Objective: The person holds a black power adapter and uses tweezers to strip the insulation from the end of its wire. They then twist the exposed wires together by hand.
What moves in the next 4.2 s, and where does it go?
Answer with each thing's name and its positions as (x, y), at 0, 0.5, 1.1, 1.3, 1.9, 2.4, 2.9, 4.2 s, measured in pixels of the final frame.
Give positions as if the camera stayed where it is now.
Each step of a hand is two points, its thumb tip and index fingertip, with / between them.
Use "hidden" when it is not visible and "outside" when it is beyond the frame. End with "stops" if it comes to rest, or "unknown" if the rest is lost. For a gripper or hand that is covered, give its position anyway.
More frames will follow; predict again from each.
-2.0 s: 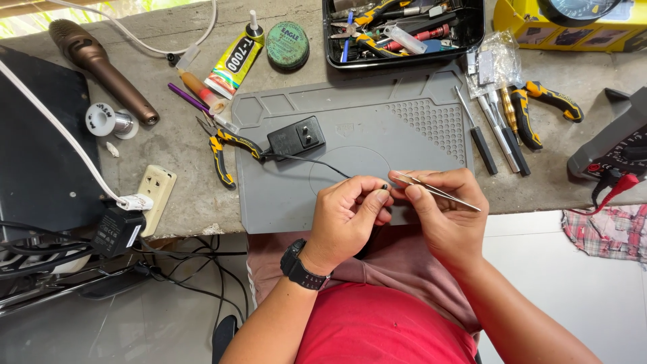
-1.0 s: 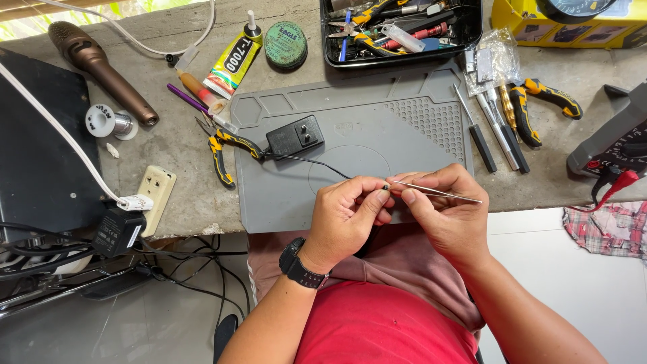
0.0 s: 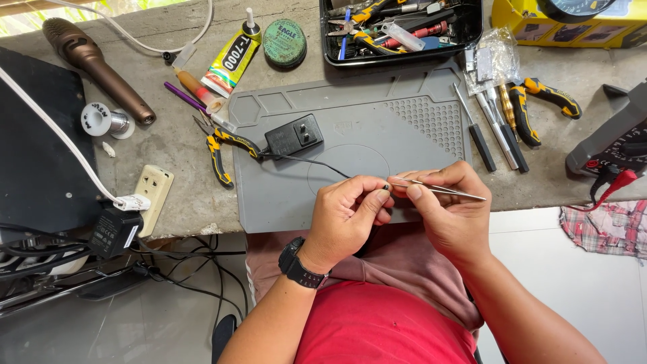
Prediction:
metal tweezers: (441, 189) (438, 190) (441, 189) (442, 192) (440, 192) (447, 184) (435, 200) (415, 221)
left hand: (384, 188)/(390, 193) (384, 190)/(389, 193) (389, 192)/(394, 194) (390, 192)/(395, 194) (388, 191)/(393, 193) (389, 190)/(390, 190) (392, 207)/(395, 205) (371, 229)/(367, 222)
right hand: (409, 187)/(422, 181) (404, 189)/(416, 183) (408, 190)/(420, 185) (407, 192)/(421, 186) (406, 188)/(419, 185) (418, 182)/(425, 175) (407, 204)/(399, 210) (380, 232)/(375, 235)

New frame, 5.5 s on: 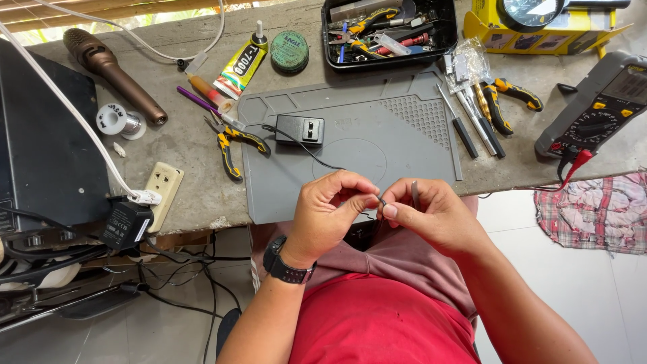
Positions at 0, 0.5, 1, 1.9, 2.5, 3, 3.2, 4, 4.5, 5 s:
metal tweezers: (414, 195) (412, 194) (417, 172) (424, 137) stops
left hand: (379, 195)/(372, 190) (345, 171)/(341, 160) (370, 193)/(371, 199) (362, 173)/(368, 178) (377, 175)/(377, 189) (381, 174)/(379, 183) (362, 162)/(366, 178) (341, 141)/(352, 155) (376, 184)/(377, 190) (355, 155)/(358, 164)
right hand: (381, 210)/(378, 213) (382, 208)/(383, 213) (384, 193)/(378, 188) (386, 170)/(370, 169) (390, 176)/(388, 178) (383, 187)/(386, 189) (377, 196)/(382, 200) (387, 222)/(394, 227) (383, 213)/(391, 220) (386, 210)/(387, 213)

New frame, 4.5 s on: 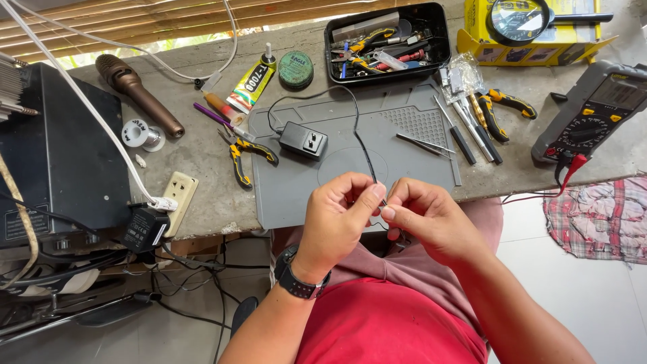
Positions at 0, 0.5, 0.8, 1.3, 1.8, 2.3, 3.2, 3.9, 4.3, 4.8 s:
left hand: (377, 188)/(379, 193) (358, 161)/(360, 170) (360, 153)/(362, 161) (351, 147)/(353, 155) (415, 202)/(411, 207) (383, 157)/(388, 169) (399, 176)/(399, 182) (402, 181)/(400, 178) (381, 157)/(379, 156) (370, 151)/(369, 149)
right hand: (385, 215)/(393, 222) (388, 213)/(389, 216) (398, 216)/(399, 219) (411, 234)/(414, 236) (412, 219)/(416, 226) (414, 213)/(419, 219) (414, 215)/(419, 220) (409, 216)/(412, 219) (410, 229)/(414, 234) (423, 246)/(429, 249)

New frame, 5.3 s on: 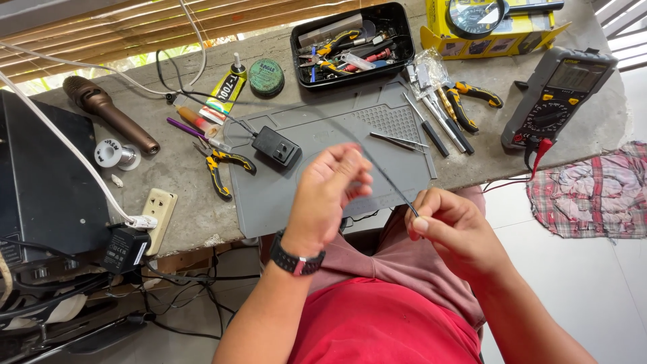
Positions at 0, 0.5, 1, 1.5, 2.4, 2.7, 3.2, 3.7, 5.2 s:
left hand: (355, 151)/(358, 151) (388, 193)/(391, 200) (382, 212)/(377, 213) (391, 226)/(389, 233) (368, 172)/(372, 179) (363, 168)/(367, 175) (363, 168)/(367, 173) (355, 161)/(360, 167) (350, 166)/(352, 181)
right hand: (415, 227)/(420, 230) (389, 212)/(392, 210) (373, 200)/(378, 202) (378, 193)/(386, 198) (386, 211)/(393, 215) (395, 221)/(402, 225) (408, 236)/(413, 236) (422, 240)/(429, 243) (421, 241)/(425, 245)

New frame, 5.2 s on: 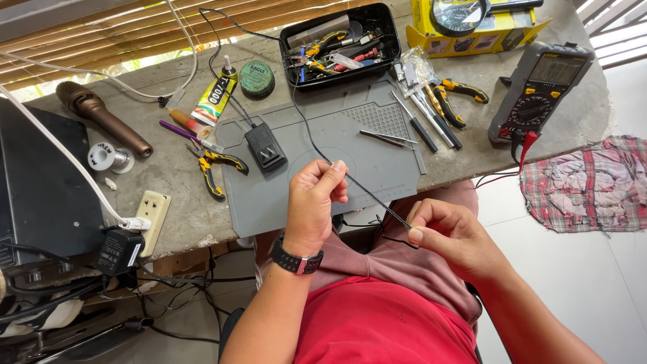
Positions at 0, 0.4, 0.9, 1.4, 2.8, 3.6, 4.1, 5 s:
left hand: (341, 162)/(342, 177) (334, 162)/(337, 174) (406, 219)/(408, 223) (405, 216)/(408, 229) (393, 209)/(394, 219) (359, 185)/(358, 201) (379, 202)/(384, 213) (363, 194)/(361, 205)
right hand: (411, 234)/(415, 238) (429, 242)/(433, 246) (429, 242)/(432, 245) (416, 241)/(419, 242) (402, 230)/(406, 235) (406, 242)/(409, 244) (404, 230)/(402, 230) (395, 236)/(393, 237)

